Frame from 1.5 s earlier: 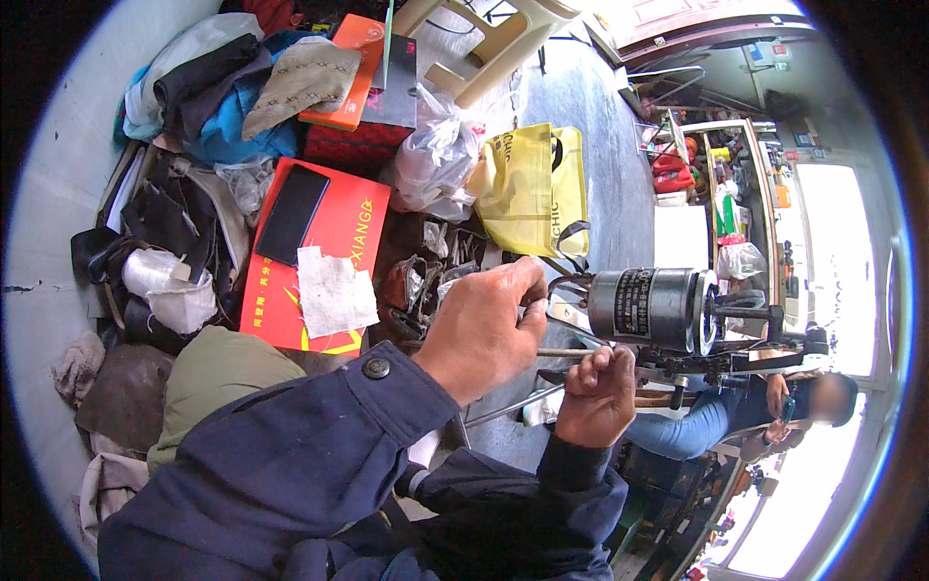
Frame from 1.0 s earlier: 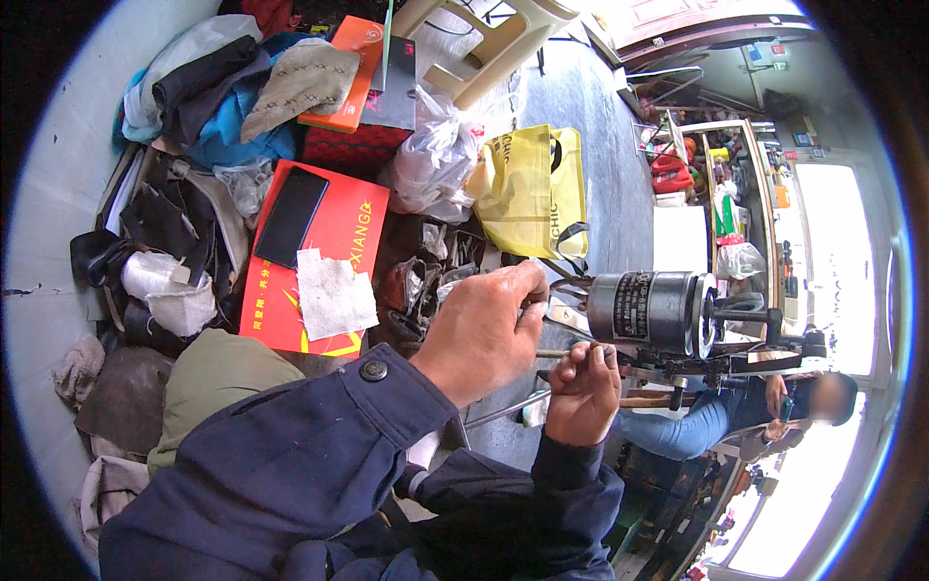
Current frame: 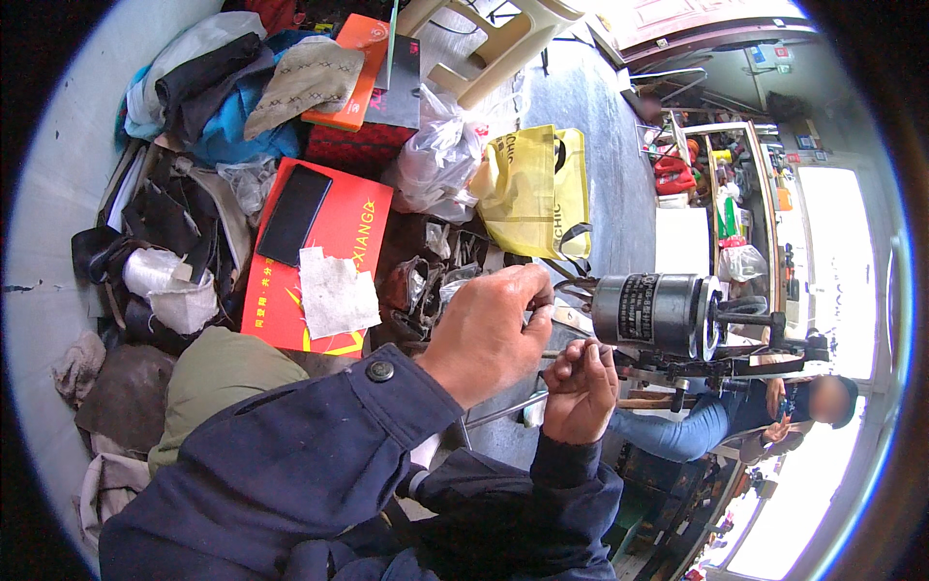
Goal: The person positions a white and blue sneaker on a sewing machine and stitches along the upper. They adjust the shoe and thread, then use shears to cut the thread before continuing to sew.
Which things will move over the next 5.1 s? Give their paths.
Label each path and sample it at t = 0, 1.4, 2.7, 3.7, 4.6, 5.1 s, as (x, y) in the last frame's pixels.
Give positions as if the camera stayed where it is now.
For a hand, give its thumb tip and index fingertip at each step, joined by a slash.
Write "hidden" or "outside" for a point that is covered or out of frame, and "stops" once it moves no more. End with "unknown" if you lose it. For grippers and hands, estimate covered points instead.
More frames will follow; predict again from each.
white and blue sneaker: (534, 413) (534, 413) (534, 413) (553, 405) (541, 449) (465, 453)
left hand: (545, 313)/(539, 303) (543, 321)/(528, 327) (512, 315)/(496, 327) (443, 369)/(427, 373) (470, 432)/(456, 421) (426, 450)/(441, 413)
right hand: (595, 351)/(592, 345) (527, 356)/(527, 350) (585, 319)/(596, 312) (532, 428)/(544, 422) (552, 451)/(550, 457) (494, 437)/(491, 436)

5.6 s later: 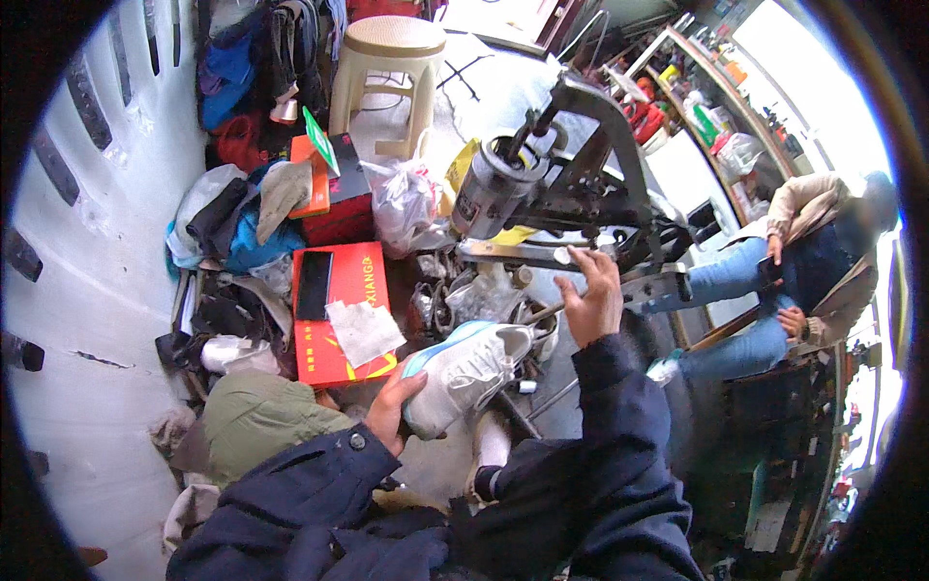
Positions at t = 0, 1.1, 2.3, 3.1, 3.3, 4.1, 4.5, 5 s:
white and blue sneaker: (462, 372) (473, 373) (493, 411) (480, 419) (482, 423) (478, 424) (501, 408) (501, 412)
left hand: (421, 373)/(433, 356) (429, 373)/(445, 347) (459, 386)/(479, 371) (463, 388)/(484, 381) (465, 392)/(486, 384) (445, 363)/(468, 373) (447, 423)/(465, 361) (447, 428)/(470, 369)
right hand: (563, 279)/(572, 251) (540, 360)/(538, 341) (535, 419)/(503, 392) (509, 423)/(482, 395) (519, 423)/(491, 397) (511, 431)/(477, 401) (545, 402)/(499, 382) (542, 417)/(495, 386)

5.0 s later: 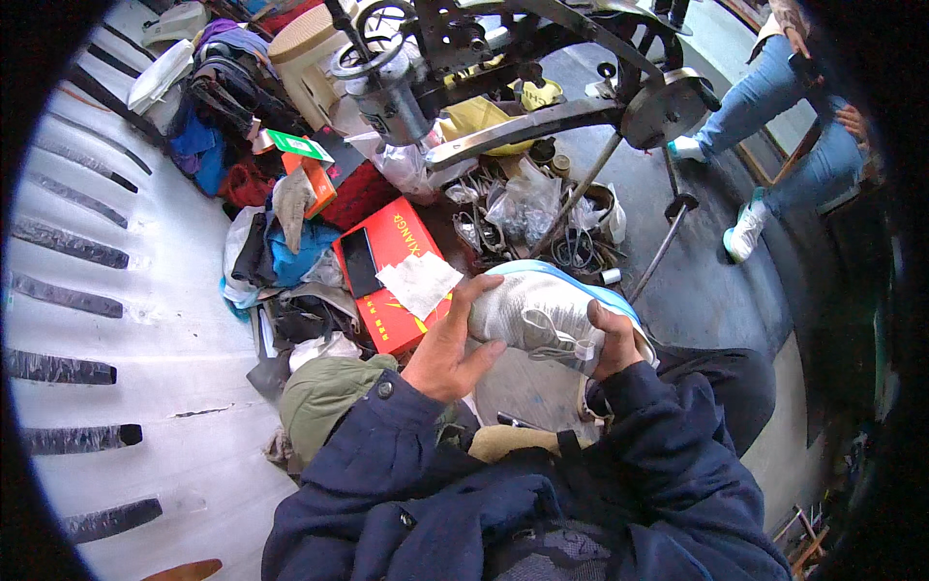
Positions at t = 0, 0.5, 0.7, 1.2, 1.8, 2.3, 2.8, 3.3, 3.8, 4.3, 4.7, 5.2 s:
white and blue sneaker: (552, 314) (527, 312) (523, 311) (501, 289) (499, 286) (500, 287) (499, 294) (501, 304) (520, 308) stops
left hand: (497, 349)/(494, 278) (465, 346)/(465, 293) (464, 345)/(462, 294) (446, 322)/(437, 271) (442, 320)/(432, 264) (431, 312)/(429, 259) (434, 327)/(428, 271) (429, 342)/(426, 281) (434, 343)/(443, 288) (433, 354)/(426, 304) (439, 349)/(438, 299) (441, 346)/(436, 294)
right hand: (594, 305)/(543, 287) (577, 297)/(526, 288) (572, 301)/(521, 290) (530, 291)/(493, 268) (526, 275)/(487, 263) (530, 282)/(486, 262) (518, 289)/(474, 273) (527, 300)/(476, 280) (517, 309)/(476, 293) (544, 333)/(487, 304) (539, 325)/(487, 295) (531, 322)/(480, 296)

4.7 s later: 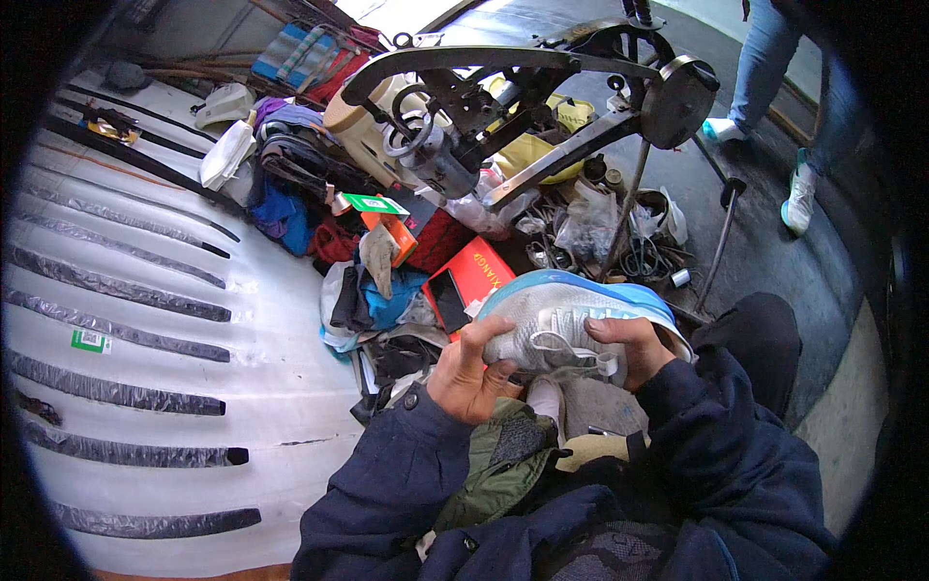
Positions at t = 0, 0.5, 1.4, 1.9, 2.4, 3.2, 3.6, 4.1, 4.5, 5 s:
white and blue sneaker: (572, 321) (575, 318) (574, 312) (576, 311) (575, 311) (575, 310) (576, 310) (573, 309) (568, 308) (503, 296)
left hand: (513, 362)/(506, 320) (514, 360)/(504, 316) (514, 353)/(503, 303) (514, 356)/(504, 307) (512, 357)/(503, 308) (509, 353)/(501, 302) (511, 347)/(502, 295) (507, 348)/(494, 285) (498, 350)/(483, 288) (416, 341)/(451, 315)
right hand: (589, 330)/(550, 312) (581, 328)/(543, 313) (587, 309)/(542, 298) (582, 314)/(542, 302) (581, 321)/(541, 306) (578, 322)/(539, 306) (579, 323)/(541, 306) (580, 329)/(546, 314) (570, 334)/(544, 324) (500, 333)/(496, 341)

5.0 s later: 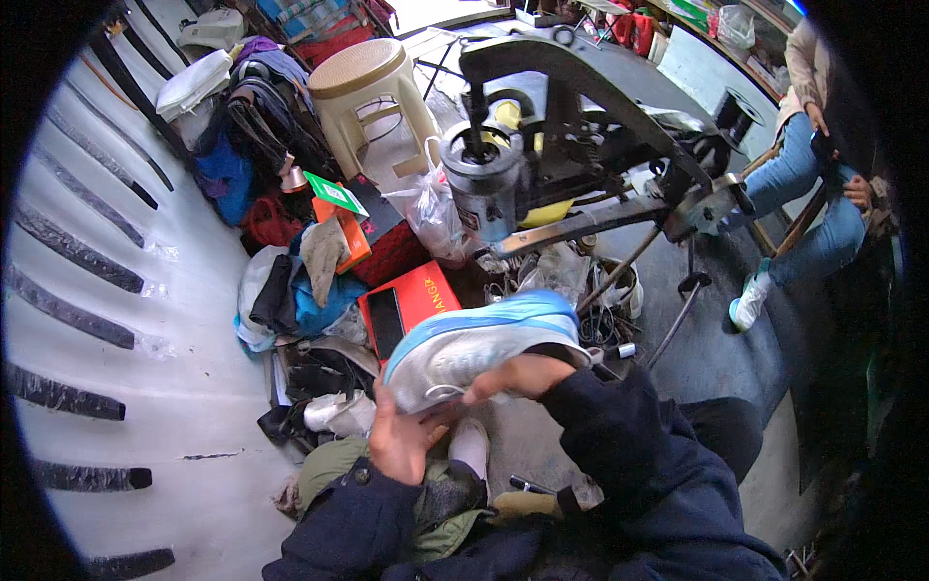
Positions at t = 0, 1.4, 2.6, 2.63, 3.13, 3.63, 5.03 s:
white and blue sneaker: (479, 350) (440, 281) (473, 292) (474, 292) (489, 292) (480, 293) (478, 285)
left hand: (376, 386)/(412, 357) (367, 336)/(380, 307) (468, 347)/(403, 286) (470, 346)/(404, 285) (474, 343)/(420, 282) (462, 355)/(432, 330) (439, 329)/(431, 315)
right hand: (468, 389)/(455, 393) (454, 327)/(427, 299) (531, 300)/(518, 305) (533, 300)/(520, 305) (549, 294)/(540, 301) (539, 284)/(528, 296) (527, 283)/(502, 291)

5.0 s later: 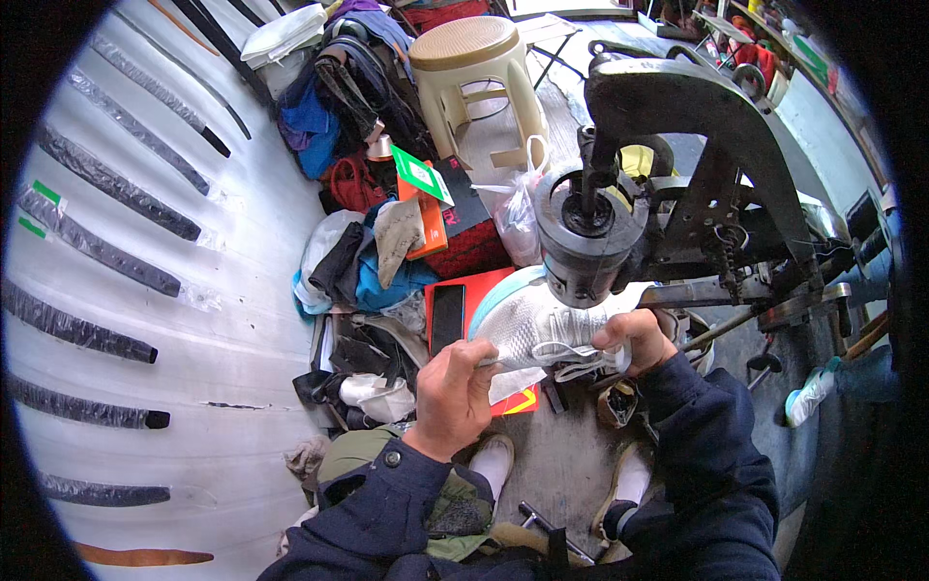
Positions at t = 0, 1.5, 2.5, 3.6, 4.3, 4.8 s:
white and blue sneaker: (549, 325) (563, 327) (603, 330) (624, 309) (634, 320) (646, 322)
left hand: (493, 363)/(489, 350) (501, 358)/(491, 305) (567, 369)/(547, 316) (563, 336)/(564, 271) (572, 332)/(562, 267) (579, 315)/(569, 262)
right hand: (602, 336)/(573, 334) (601, 344)/(586, 343) (648, 346)/(610, 319) (668, 313)/(623, 291) (687, 320)/(641, 293) (695, 315)/(647, 298)

